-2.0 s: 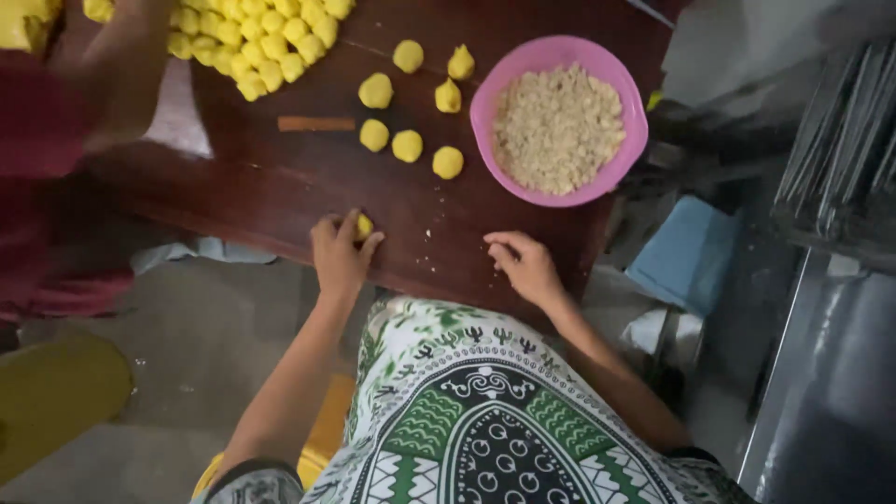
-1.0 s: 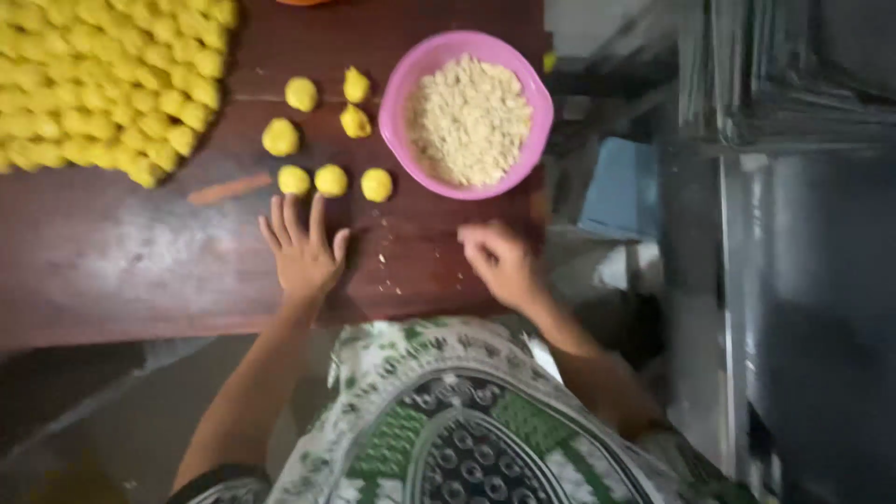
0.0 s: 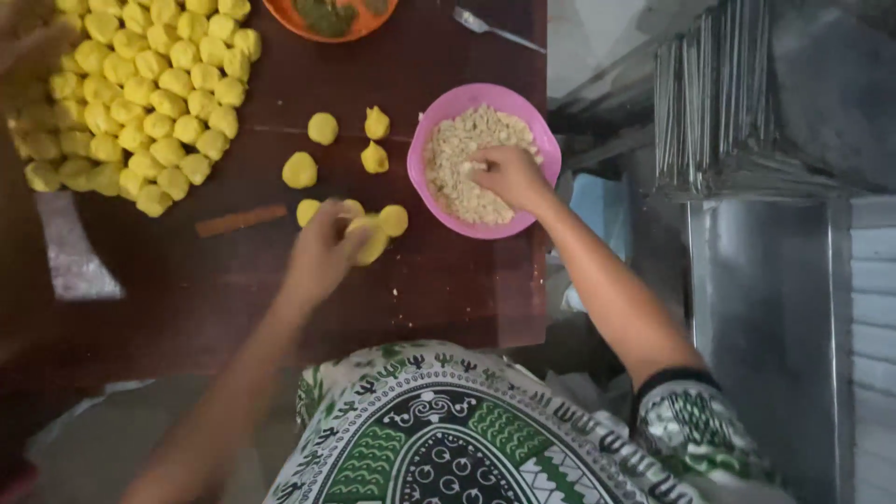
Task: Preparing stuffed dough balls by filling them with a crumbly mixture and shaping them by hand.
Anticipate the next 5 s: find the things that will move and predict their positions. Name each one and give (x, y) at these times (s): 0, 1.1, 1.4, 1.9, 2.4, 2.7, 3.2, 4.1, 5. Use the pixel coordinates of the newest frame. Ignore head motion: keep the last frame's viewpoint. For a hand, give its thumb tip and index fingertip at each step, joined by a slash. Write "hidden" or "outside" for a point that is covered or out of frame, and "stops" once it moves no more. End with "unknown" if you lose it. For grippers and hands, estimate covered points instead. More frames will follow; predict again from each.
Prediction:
yellow dough ball: (367, 239) (476, 175) (468, 177) (480, 193) (479, 193) (485, 191) (466, 238) (373, 283) hidden
left hand: (367, 233)/(360, 218) (464, 173)/(463, 152) (461, 179)/(455, 155) (467, 195)/(464, 165) (465, 191)/(468, 172) (476, 187)/(476, 168) (429, 256)/(442, 212) (378, 287)/(377, 279) (367, 240)/(376, 220)
right hand: (473, 177)/(471, 162) (487, 177)/(481, 165) (497, 177)/(498, 144) (486, 193)/(478, 177) (481, 197)/(473, 181) (484, 188)/(482, 179) (464, 239)/(459, 218) (389, 279)/(387, 272) (450, 276)/(446, 267)

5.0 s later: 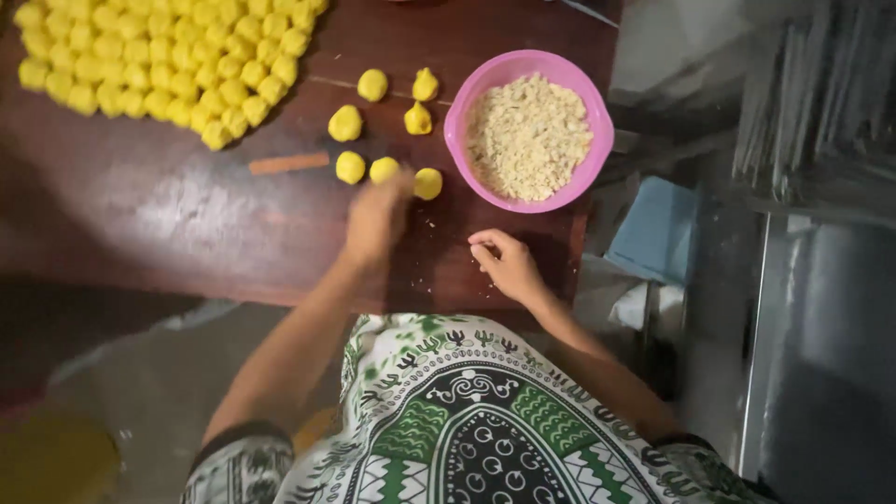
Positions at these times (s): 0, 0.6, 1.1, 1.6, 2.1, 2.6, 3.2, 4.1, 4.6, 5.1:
yellow dough ball: (417, 119) hidden hidden (345, 255) (351, 251) (356, 247) (499, 160) (510, 151) (505, 163) (501, 173)
left hand: (399, 202)/(410, 183) (408, 123)/(418, 104) (358, 235)/(313, 200) (349, 188)/(313, 160) (390, 218)/(378, 183) (353, 241)/(346, 234) (481, 138)/(495, 141) (507, 151)/(507, 130) (500, 162)/(509, 138) (495, 168)/(499, 152)
right hand: (474, 251)/(472, 243) (487, 258)/(486, 250) (487, 249)/(483, 242) (521, 259)/(515, 253) (558, 181)/(563, 163) (540, 153)/(540, 147) (512, 154)/(515, 136) (531, 149)/(534, 129) (514, 161)/(511, 146) (505, 175)/(505, 163)

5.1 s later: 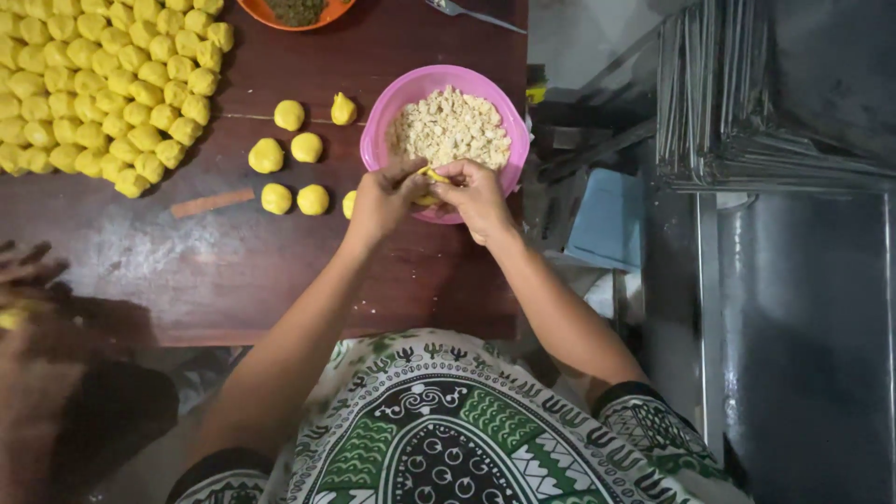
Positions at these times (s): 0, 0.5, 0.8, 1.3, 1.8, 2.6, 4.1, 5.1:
yellow dough ball: (428, 183) (402, 203) (372, 254) (341, 271) (344, 273) hidden (310, 68) (310, 68)
yellow dough ball: (343, 109) (343, 109) (343, 109) (343, 109) (343, 109) (343, 109) hidden (314, 281)
left hand: (420, 179)/(423, 163) (395, 231)/(387, 184) (360, 272)/(358, 248) (328, 293)/(306, 252) (336, 289)/(332, 277) (356, 270)/(361, 259) (310, 234)/(270, 196) (312, 277)/(304, 262)
right hand: (435, 184)/(433, 173) (414, 230)/(404, 190) (380, 260)/(370, 242) (352, 278)/(344, 258) (348, 281)/(342, 270) (422, 265)/(416, 254) (438, 256)/(428, 248) (476, 156)/(472, 147)

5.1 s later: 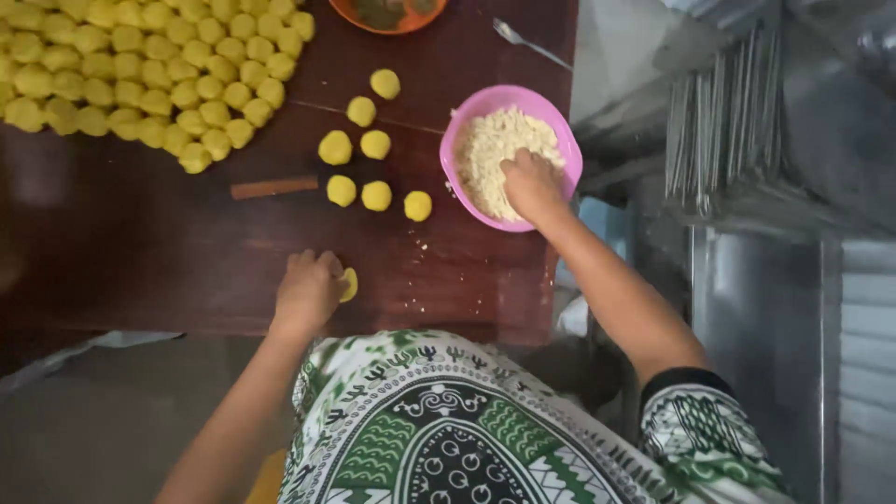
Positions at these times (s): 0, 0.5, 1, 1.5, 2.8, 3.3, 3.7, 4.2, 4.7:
yellow dough ball: (346, 284) (421, 207) (464, 174) (471, 194) (357, 267) (360, 271) (365, 275) (371, 276) hidden
left hand: (342, 280)/(335, 265) (417, 192)/(419, 186) (470, 168)/(468, 152) (478, 184)/(479, 168) (342, 287)/(331, 250) (344, 278)/(345, 267) (356, 279)/(353, 272) (367, 281)/(352, 263) (351, 263)/(352, 226)
right hand: (509, 181)/(505, 172) (508, 177)/(502, 158) (492, 182)/(493, 166) (487, 189)/(488, 181) (363, 276)/(355, 256) (366, 276)/(365, 265) (367, 278)/(368, 271) (386, 280)/(385, 267) (431, 244)/(428, 233)

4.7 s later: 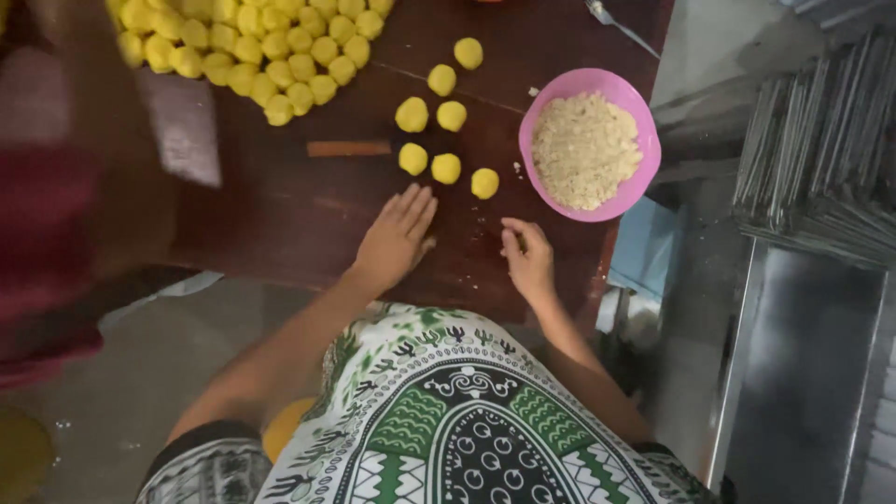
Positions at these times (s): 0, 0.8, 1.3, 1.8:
yellow dough ball: (484, 183) (503, 155) (448, 203) (320, 383)
left hand: (428, 243)/(437, 207) (449, 200)/(446, 183) (351, 269)/(361, 274) (313, 393)/(305, 387)
right hand: (506, 236)/(504, 225) (503, 149)/(515, 147) (454, 195)/(448, 183) (370, 340)/(345, 327)

